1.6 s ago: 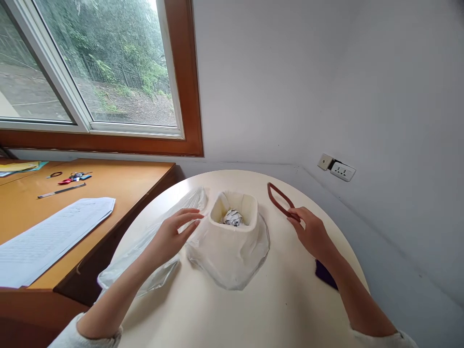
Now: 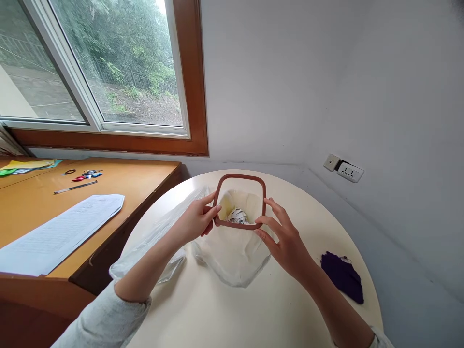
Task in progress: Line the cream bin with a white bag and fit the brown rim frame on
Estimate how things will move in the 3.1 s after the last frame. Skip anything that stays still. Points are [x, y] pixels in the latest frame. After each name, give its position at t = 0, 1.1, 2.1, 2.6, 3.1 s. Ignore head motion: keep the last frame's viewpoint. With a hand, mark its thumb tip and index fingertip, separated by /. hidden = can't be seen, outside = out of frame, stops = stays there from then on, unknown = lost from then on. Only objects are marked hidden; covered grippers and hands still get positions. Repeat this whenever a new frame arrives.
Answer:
left hand: [223, 205]/[227, 196] [217, 208]/[221, 213] [242, 198]/[235, 187] [240, 202]/[236, 187] [238, 202]/[235, 187]
right hand: [260, 229]/[255, 224] [250, 230]/[253, 228] [249, 196]/[248, 189] stops

